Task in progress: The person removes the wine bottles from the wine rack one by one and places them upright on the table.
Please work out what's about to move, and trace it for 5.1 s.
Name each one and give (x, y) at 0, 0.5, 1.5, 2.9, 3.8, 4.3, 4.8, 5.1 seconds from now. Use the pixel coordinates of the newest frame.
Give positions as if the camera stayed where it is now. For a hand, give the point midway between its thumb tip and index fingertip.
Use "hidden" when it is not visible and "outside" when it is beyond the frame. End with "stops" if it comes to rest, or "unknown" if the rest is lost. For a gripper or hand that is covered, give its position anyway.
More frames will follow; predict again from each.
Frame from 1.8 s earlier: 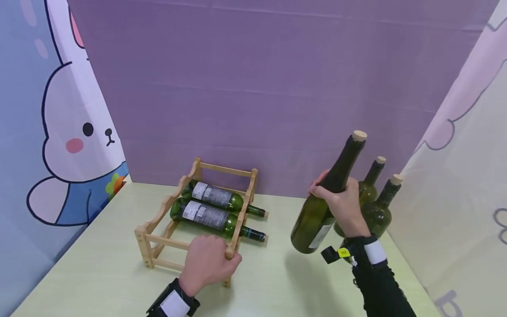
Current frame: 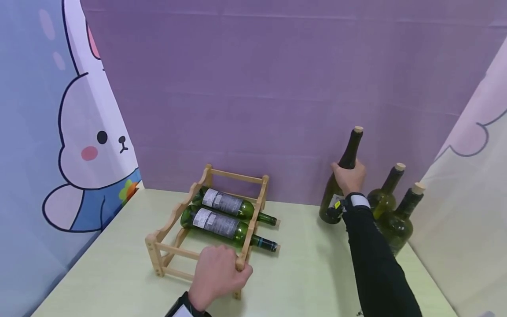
right hand: (330, 164) (332, 168) (328, 171) (342, 164) (318, 188) (297, 204) (273, 219) (262, 227)

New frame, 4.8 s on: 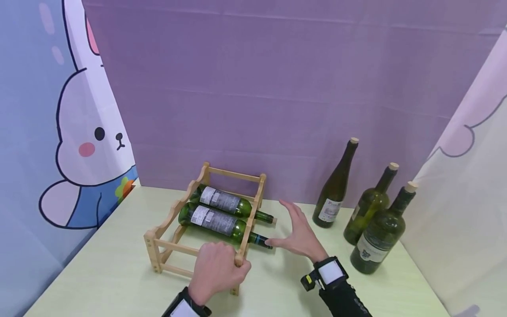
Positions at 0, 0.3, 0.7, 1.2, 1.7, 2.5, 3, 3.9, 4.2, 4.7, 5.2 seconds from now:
green wine bottle with teal neck band: (222, 224) (222, 224) (222, 224) (222, 223) (222, 223) (224, 222) (225, 221) (239, 224) (247, 226) (259, 230) (273, 234)
right hand: (270, 217) (260, 224) (251, 234) (249, 237) (251, 238) (252, 238) (253, 236) (270, 239) (277, 241) (288, 245) (300, 249)

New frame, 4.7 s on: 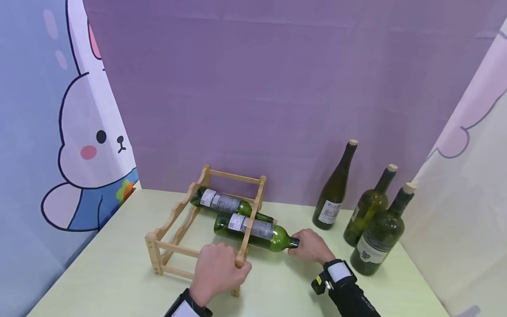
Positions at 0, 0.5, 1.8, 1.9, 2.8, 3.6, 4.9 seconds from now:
green wine bottle with teal neck band: (260, 232) (273, 236) (298, 248) (300, 248) (311, 247) (306, 246) (301, 254)
left hand: (236, 259) (236, 260) (236, 260) (236, 260) (240, 260) (270, 241) (272, 244)
right hand: (289, 246) (301, 250) (329, 263) (331, 264) (339, 263) (339, 258) (326, 261)

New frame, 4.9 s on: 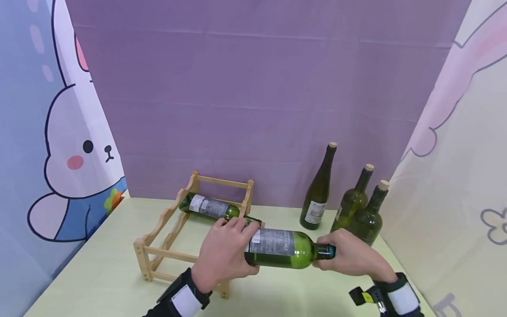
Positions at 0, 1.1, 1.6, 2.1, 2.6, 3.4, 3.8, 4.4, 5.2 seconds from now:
green wine bottle with teal neck band: (281, 248) (272, 225) (274, 229) (278, 239) (280, 247) (280, 253) (289, 250) (309, 242) (339, 243)
left hand: (258, 243) (254, 236) (264, 242) (273, 255) (277, 260) (279, 262) (274, 257) (236, 234) (223, 263)
right hand: (310, 257) (317, 203) (309, 203) (294, 200) (270, 203) (264, 235) (275, 231) (295, 223) (323, 217)

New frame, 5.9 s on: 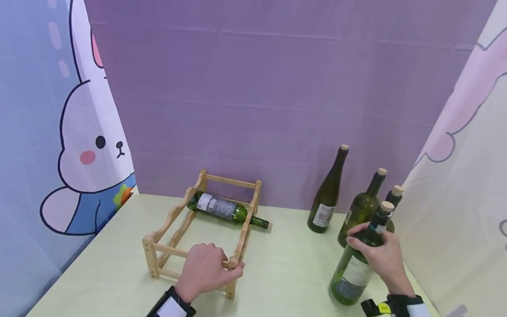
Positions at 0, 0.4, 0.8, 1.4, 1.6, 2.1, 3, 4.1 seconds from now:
right hand: (342, 229) (343, 232) (344, 232) (348, 228) (352, 225) (368, 223) (362, 236) (274, 221)

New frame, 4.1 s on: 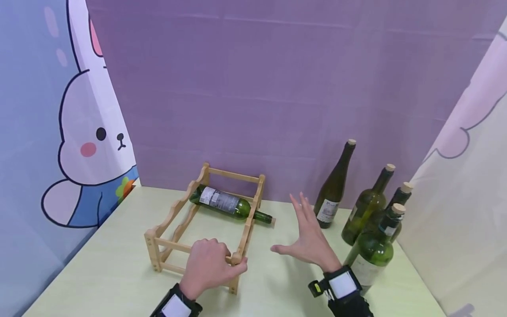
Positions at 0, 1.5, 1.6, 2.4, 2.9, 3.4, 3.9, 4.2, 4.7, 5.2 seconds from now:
green wine bottle with grey label: (230, 203) (230, 203) (230, 203) (229, 202) (232, 202) (232, 203) (238, 201) (244, 202) (252, 205) (259, 208)
right hand: (278, 217) (258, 206) (258, 207) (255, 217) (258, 218) (259, 218) (265, 217) (270, 218) (280, 222) (285, 227)

